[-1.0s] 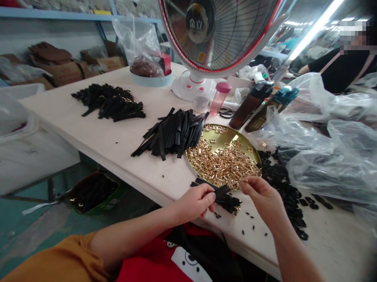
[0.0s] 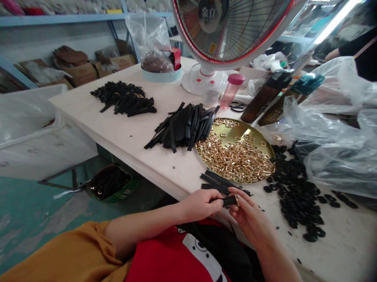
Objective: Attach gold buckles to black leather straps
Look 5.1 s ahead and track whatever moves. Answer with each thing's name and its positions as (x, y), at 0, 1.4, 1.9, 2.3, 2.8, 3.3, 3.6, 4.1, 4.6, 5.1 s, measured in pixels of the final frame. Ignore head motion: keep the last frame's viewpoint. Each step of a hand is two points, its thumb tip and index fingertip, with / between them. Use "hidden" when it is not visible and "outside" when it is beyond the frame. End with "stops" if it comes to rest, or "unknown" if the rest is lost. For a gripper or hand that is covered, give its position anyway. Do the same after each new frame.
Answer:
black leather strap: (224, 202) (226, 208) (231, 210) (233, 212) (233, 202) (227, 195) (230, 199) (230, 208) (228, 204) (227, 206)
gold buckle: (236, 200) (222, 205) (225, 209) (247, 214) (249, 202) hidden hidden hidden hidden hidden
small black leather keeper: hidden hidden hidden hidden (290, 196) (238, 195) (240, 202) (237, 209) (233, 204) (230, 205)
left hand: (223, 203)/(224, 209) (226, 211)/(221, 217) (229, 216)/(218, 221) (231, 215)/(231, 212) (231, 203)/(231, 208) (229, 199)/(230, 198) (227, 203)/(229, 202) (225, 211)/(225, 218) (224, 207)/(223, 213) (224, 208)/(223, 214)
right hand: (237, 195)/(231, 188) (229, 206)/(223, 203) (228, 212)/(226, 212) (262, 208)/(249, 206) (279, 192)/(282, 192) (240, 199)/(243, 199) (245, 202)/(241, 204) (240, 205)/(239, 208) (240, 200)/(238, 203) (235, 205)/(234, 201)

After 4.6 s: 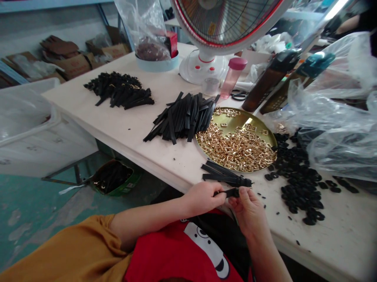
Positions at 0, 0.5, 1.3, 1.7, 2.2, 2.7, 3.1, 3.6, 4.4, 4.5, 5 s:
black leather strap: (229, 193) (227, 194) (227, 203) (223, 209) (216, 204) (217, 208) (218, 216) (217, 213) (220, 206) (220, 207) (221, 216)
gold buckle: hidden hidden hidden (225, 207) (235, 202) (237, 210) (236, 221) (237, 215) (243, 212) (243, 213) (240, 218)
small black leather keeper: (234, 193) (231, 193) (230, 204) (228, 213) (221, 203) (220, 208) hidden hidden (224, 207) (224, 208) hidden
left hand: (225, 196)/(223, 201) (224, 197)/(224, 202) (223, 202)/(223, 192) (222, 210)/(218, 205) (219, 214)/(215, 206) (216, 216)/(219, 213) (216, 220)/(222, 215) (214, 214)/(226, 213) (223, 215)/(217, 217) (223, 215)/(217, 217) (220, 216)/(218, 227)
right hand: (240, 188)/(238, 191) (236, 193)/(234, 190) (231, 199)/(224, 197) (228, 207)/(220, 211) (227, 200)/(227, 202) (227, 204)/(228, 206) (224, 215)/(223, 217) (226, 208)/(227, 211) (230, 203)/(230, 206) (230, 204)/(230, 206) (227, 212)/(228, 218)

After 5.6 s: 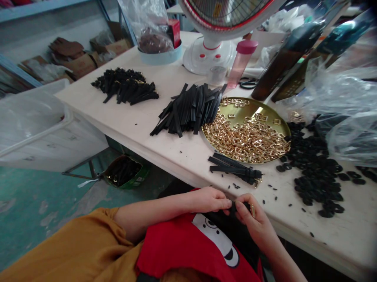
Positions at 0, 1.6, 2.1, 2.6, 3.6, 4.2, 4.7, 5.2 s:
bunch of buckled black straps: (236, 168) (199, 126) (142, 104) stops
black leather strap: hidden hidden hidden (178, 106) (241, 178) (246, 176) (240, 177) (241, 179)
left hand: (232, 205)/(226, 214) (192, 127)/(193, 124) (152, 106)/(152, 105) (183, 108)/(185, 103) (232, 177)/(231, 169) (244, 165)/(238, 168) (238, 168)/(239, 169) (244, 168)/(239, 171)

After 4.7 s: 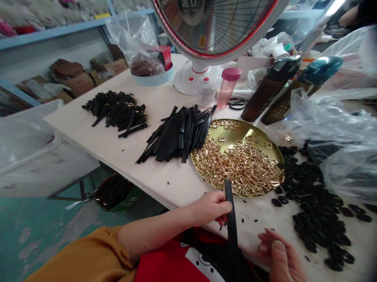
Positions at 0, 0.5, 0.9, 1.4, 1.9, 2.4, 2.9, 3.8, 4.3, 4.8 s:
black leather strap: (232, 222) (233, 225) (219, 197) (223, 213) (226, 209) (229, 208) (230, 220) (236, 225) (231, 217) (238, 224)
small black leather keeper: hidden hidden hidden (286, 198) (247, 213) (246, 217) (239, 219) (244, 225) (234, 217) (234, 223)
left hand: (230, 209)/(230, 210) (235, 210)/(230, 213) (233, 202)/(219, 200) (225, 219)/(229, 219) (239, 217)/(236, 215) (233, 214)/(231, 216) (230, 223)/(225, 224) (237, 230)/(230, 231) (233, 225)/(236, 199) (232, 230)/(239, 199)
right hand: (275, 242)/(266, 234) (273, 241)/(265, 234) (290, 232)/(283, 225) (282, 198)/(283, 198) (249, 219)/(250, 213) (249, 217)/(248, 217) (243, 225)/(240, 211) (248, 221)/(241, 216) (241, 216)/(236, 210) (252, 222)/(239, 219)

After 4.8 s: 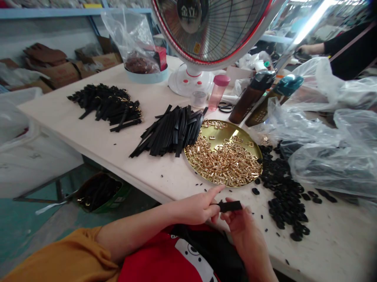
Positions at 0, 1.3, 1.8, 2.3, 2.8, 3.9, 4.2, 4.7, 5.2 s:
black leather strap: (225, 207) (218, 195) (214, 184) (215, 198) (213, 201) (219, 207) (218, 210) (224, 209) (223, 212)
gold buckle: hidden (237, 170) (234, 191) (228, 200) (220, 211) (227, 206) (226, 208) (221, 214) (222, 218)
left hand: (220, 211)/(227, 186) (217, 199)/(219, 201) (226, 190)/(222, 190) (224, 206)/(227, 206) (218, 212)/(215, 212) (219, 211)/(217, 215) (219, 214)/(215, 217) (219, 215)/(216, 219) (217, 218)/(215, 223)
right hand: (237, 204)/(226, 204) (241, 173)/(238, 174) (237, 187)/(236, 191) (226, 200)/(224, 198) (223, 214)/(222, 213) (227, 207)/(226, 199) (228, 207)/(227, 202) (229, 209)/(225, 215) (226, 213)/(224, 218)

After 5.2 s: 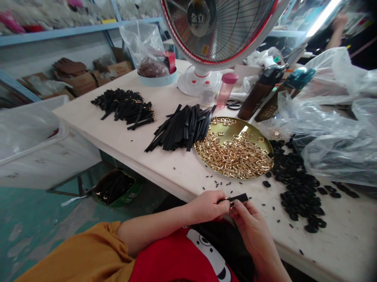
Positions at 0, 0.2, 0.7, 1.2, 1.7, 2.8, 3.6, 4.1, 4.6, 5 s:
black leather strap: (233, 200) (233, 202) (235, 195) (231, 190) (231, 185) (232, 195) (228, 204) (224, 204) (226, 205) (226, 213)
gold buckle: (232, 205) (228, 201) (231, 193) hidden hidden hidden (227, 198) (245, 200) (246, 205) hidden
small black leather keeper: hidden hidden hidden (264, 183) (243, 185) (236, 196) (233, 209) (232, 203) (231, 206) (228, 214)
left hand: (227, 205)/(225, 210) (228, 206)/(228, 210) (235, 200)/(229, 202) (232, 192)/(231, 196) (233, 189)/(234, 191) (232, 200)/(234, 201) (228, 207)/(227, 197) (228, 211)/(227, 205) (230, 215)/(233, 206) (225, 218)/(230, 211)
right hand: (236, 201)/(234, 206) (233, 203)/(234, 204) (235, 197)/(232, 201) (265, 183)/(265, 185) (242, 190)/(243, 184) (239, 195)/(238, 195) (234, 204)/(226, 206) (236, 198)/(237, 203) (236, 201)/(235, 205) (231, 212)/(232, 214)

